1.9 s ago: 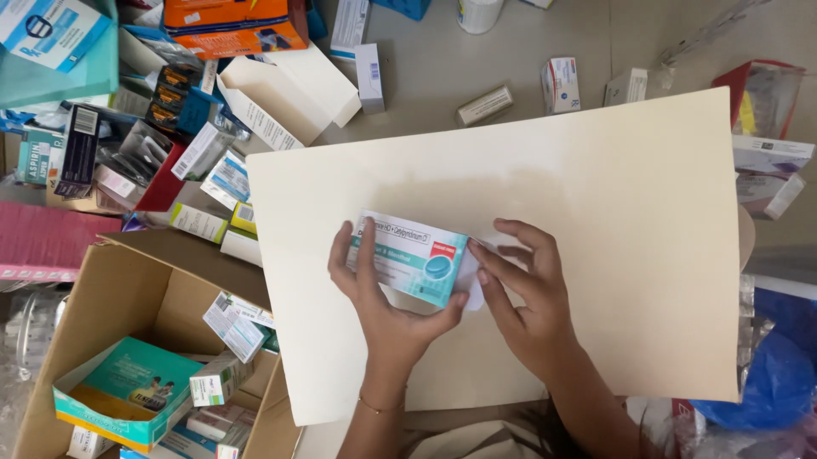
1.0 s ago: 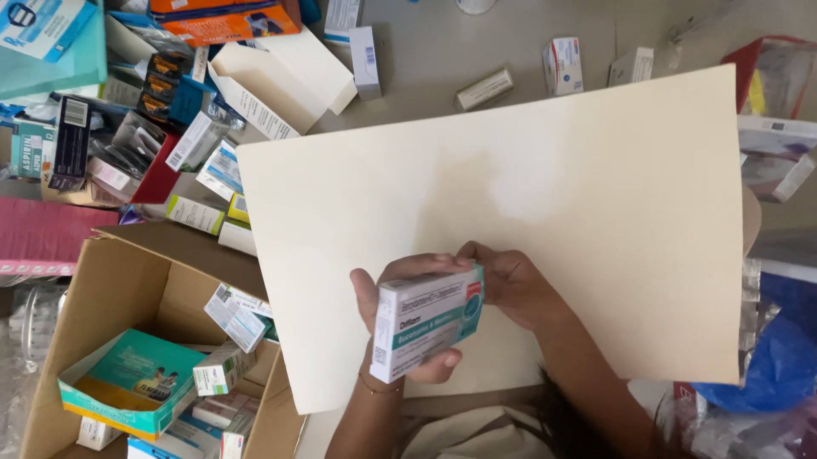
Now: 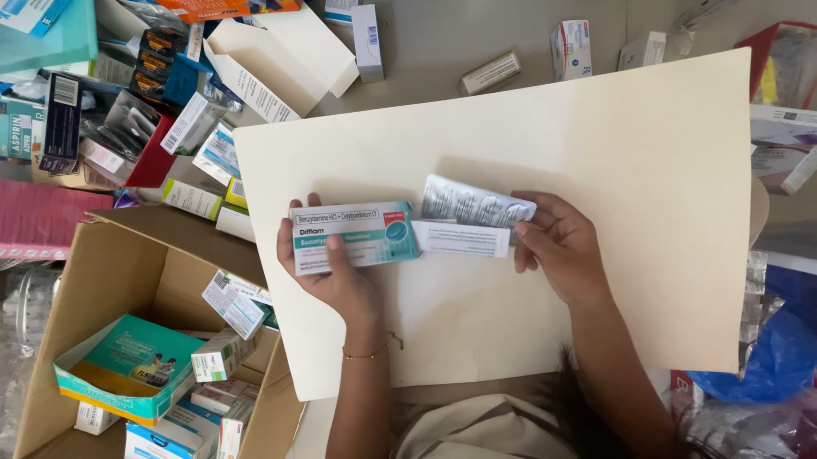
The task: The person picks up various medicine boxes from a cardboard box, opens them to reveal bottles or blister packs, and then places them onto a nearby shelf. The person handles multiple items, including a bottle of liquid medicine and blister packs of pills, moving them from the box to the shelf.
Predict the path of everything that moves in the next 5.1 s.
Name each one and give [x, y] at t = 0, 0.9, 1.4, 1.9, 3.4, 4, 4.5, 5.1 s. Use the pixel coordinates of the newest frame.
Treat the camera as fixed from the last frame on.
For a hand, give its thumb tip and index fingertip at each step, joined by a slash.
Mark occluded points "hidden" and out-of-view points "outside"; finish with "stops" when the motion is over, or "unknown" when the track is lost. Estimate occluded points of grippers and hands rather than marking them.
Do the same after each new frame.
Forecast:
white and teal Difflam box: [354, 237] [357, 247] [357, 247] [357, 247] [405, 233] [385, 254] [371, 245] [392, 247]
blister pack of blue lozenges: [476, 204] [475, 239] [480, 243] [526, 206] [504, 170] [523, 173] [521, 174] [518, 210]
folded white paper leaflet: [461, 238] hidden hidden [468, 264] [472, 207] [452, 204] [441, 202] hidden
left hand: [328, 240]/[282, 218] [440, 258]/[413, 207] [434, 259]/[423, 211] [442, 290]/[450, 246] [454, 223]/[448, 191] [452, 266]/[431, 188] [404, 269]/[420, 209] [434, 264]/[419, 203]
right hand: [521, 225]/[515, 199] [549, 252]/[552, 199] [537, 238]/[533, 229] [581, 200]/[574, 191] [561, 153]/[538, 148] [578, 151]/[561, 150] [580, 157]/[564, 153] [582, 206]/[588, 190]

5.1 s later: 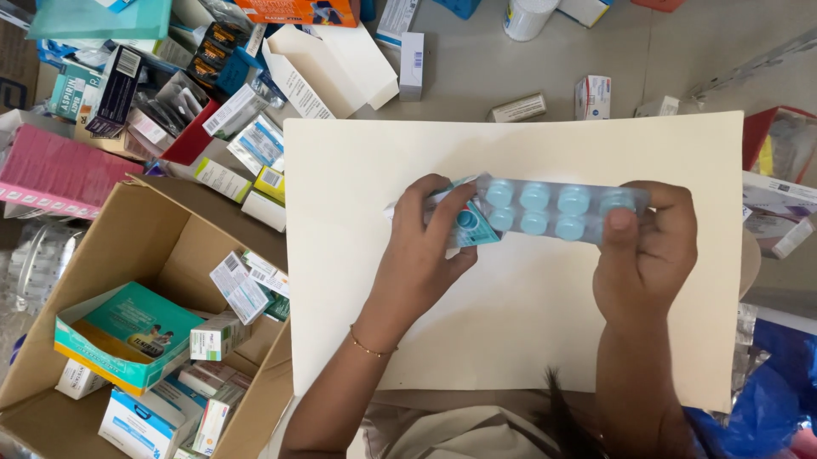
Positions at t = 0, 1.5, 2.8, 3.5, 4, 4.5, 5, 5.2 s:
white and teal Difflam box: [449, 217] [447, 233] [443, 232] [433, 242] [439, 242] [447, 239] [456, 244] [467, 246]
blister pack of blue lozenges: [559, 210] [538, 277] [485, 245] [487, 273] [471, 271] [468, 253] [471, 265] [471, 257]
left hand: [468, 252]/[471, 187] [491, 273]/[453, 228] [500, 272]/[461, 225] [478, 281]/[435, 255] [482, 281]/[439, 253] [485, 271]/[445, 245] [492, 295]/[457, 244] [492, 283]/[446, 226]
right hand: [623, 211]/[627, 201] [618, 312]/[607, 290] [543, 270]/[511, 237] [513, 299]/[532, 281] [482, 292]/[501, 281] [482, 270]/[494, 254] [479, 289]/[494, 247] [503, 265]/[502, 241]

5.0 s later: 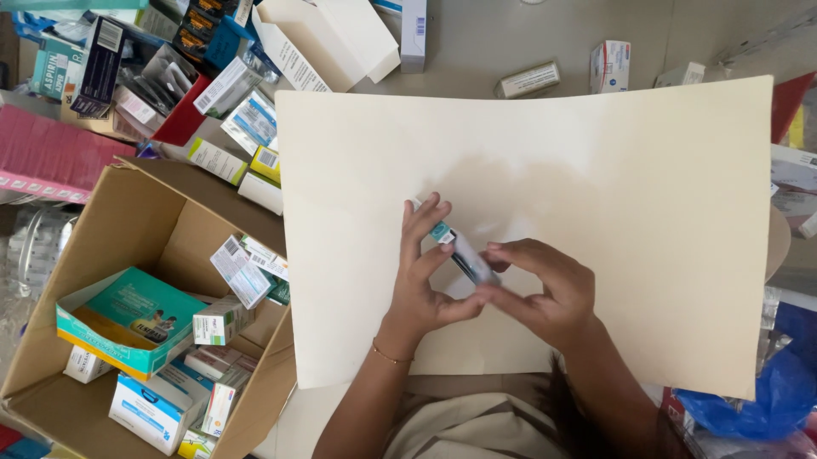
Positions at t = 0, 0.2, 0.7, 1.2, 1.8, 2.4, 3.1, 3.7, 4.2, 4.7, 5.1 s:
white and teal Difflam box: [453, 245] [464, 246] [469, 231] [471, 235] [464, 245] [450, 238] [598, 69] outside outside outside outside
left hand: [493, 294]/[454, 244] [492, 281]/[442, 225] [507, 250]/[464, 198] [468, 227]/[484, 215] [452, 234]/[467, 232] [439, 242]/[463, 235] [507, 119]/[511, 78] outside outside outside outside
right hand: [479, 288]/[493, 245] [503, 262]/[501, 237] [496, 242]/[494, 217] [497, 234]/[491, 215] [488, 248]/[477, 229] [469, 256]/[469, 238] [661, 97]/[692, 66] outside outside outside outside

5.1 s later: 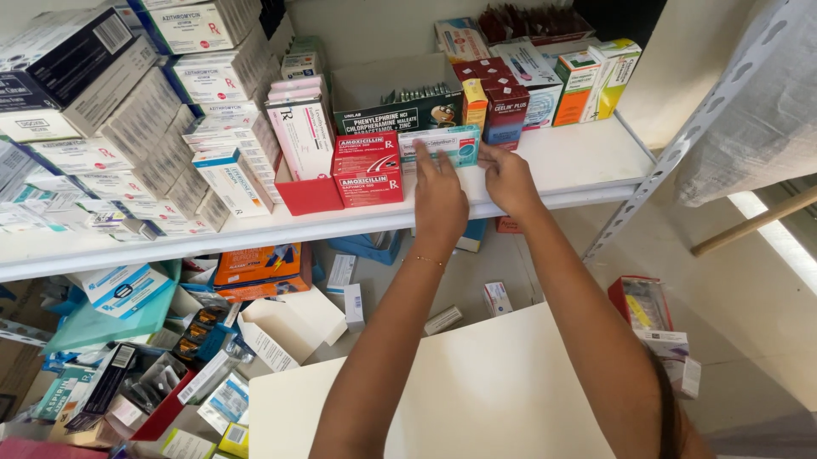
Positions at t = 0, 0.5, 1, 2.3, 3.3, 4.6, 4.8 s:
white and teal Difflam box: [440, 148] [456, 149] [461, 148] [439, 149] hidden hidden hidden
white and teal Difflam box: hidden hidden hidden hidden outside [355, 438] [364, 441]
left hand: [450, 186]/[437, 149] [431, 145]/[435, 142] [432, 143]/[435, 141] [429, 140]/[442, 125] outside outside/[275, 422] outside/[284, 423]
right hand: [491, 168]/[479, 140] [488, 153]/[486, 142] [488, 118]/[467, 97] [484, 142]/[485, 135] outside [414, 425]/[398, 403] [428, 429]/[411, 408]

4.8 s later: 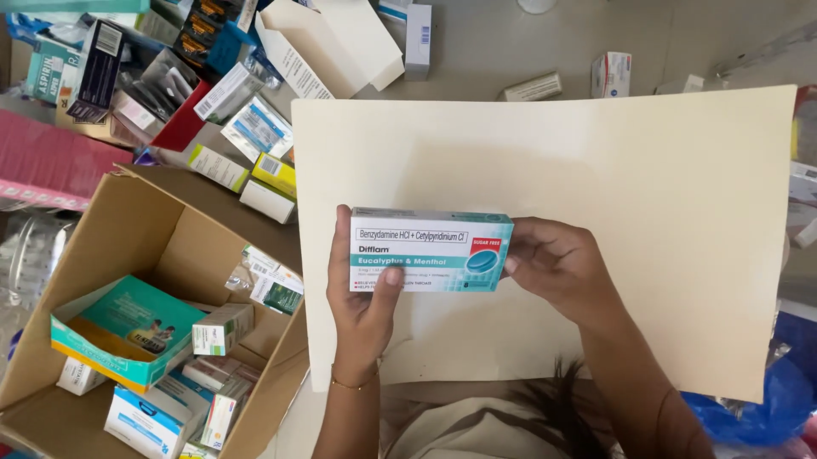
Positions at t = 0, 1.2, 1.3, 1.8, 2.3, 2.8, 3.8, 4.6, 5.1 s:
white and teal Difflam box: [429, 251] [439, 247] [442, 249] [441, 247] [433, 231] [444, 225] [378, 213] [379, 221] [389, 224]
blister pack of blue lozenges: hidden hidden hidden hidden hidden hidden [513, 254] [541, 247] [512, 281]
left hand: [394, 268]/[345, 213] [393, 234]/[394, 201] [420, 248]/[413, 202] [455, 313]/[414, 204] [491, 296]/[372, 197] [478, 272]/[384, 207] [441, 258]/[312, 196] [430, 273]/[325, 195] [436, 285]/[348, 193]
right hand: [510, 260]/[494, 232] [504, 274]/[521, 243] [493, 277]/[502, 261] [485, 289]/[466, 272] [500, 265]/[506, 242] [502, 246]/[503, 236] [563, 280]/[586, 277] [591, 269]/[593, 263] [538, 317]/[565, 311]

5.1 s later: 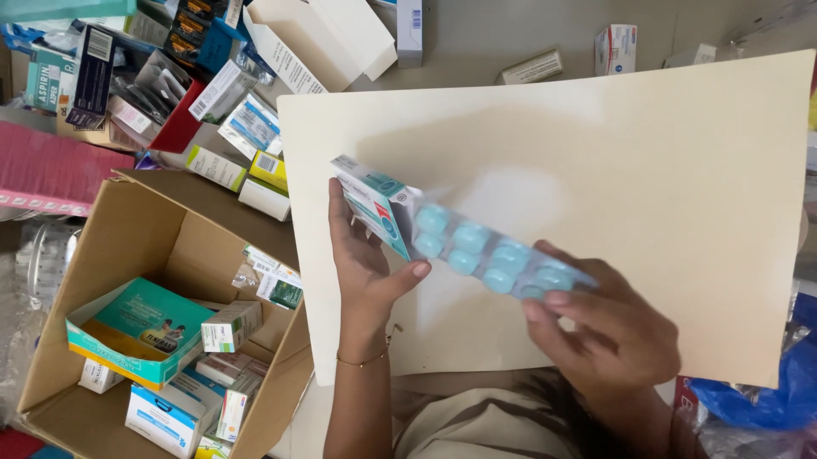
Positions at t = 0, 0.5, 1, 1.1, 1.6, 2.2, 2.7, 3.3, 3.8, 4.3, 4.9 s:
white and teal Difflam box: [378, 208] [383, 206] [398, 206] [400, 207] [399, 206] [411, 217] [431, 216] [447, 220] [454, 235] [465, 232] [460, 223]
blister pack of blue lozenges: [500, 256] [495, 267] [496, 249] [482, 255] [453, 255] [428, 249] hidden hidden hidden hidden hidden
left hand: [428, 266]/[337, 179] [438, 267]/[340, 178] [450, 270]/[344, 172] [446, 279]/[363, 169] [437, 280]/[374, 169] [435, 284]/[376, 176] [478, 279]/[371, 183] [491, 302]/[392, 184] [490, 301]/[415, 190] [504, 314]/[427, 185] [504, 288]/[419, 189]
right hand: [529, 292]/[554, 284] [527, 306]/[535, 286] [519, 266]/[532, 256] [508, 283]/[512, 268] [479, 294]/[482, 270] [448, 296]/[463, 238] [487, 256]/[490, 205] [499, 250]/[503, 213] [520, 276]/[490, 244] [506, 258]/[496, 214] [514, 247]/[511, 199]

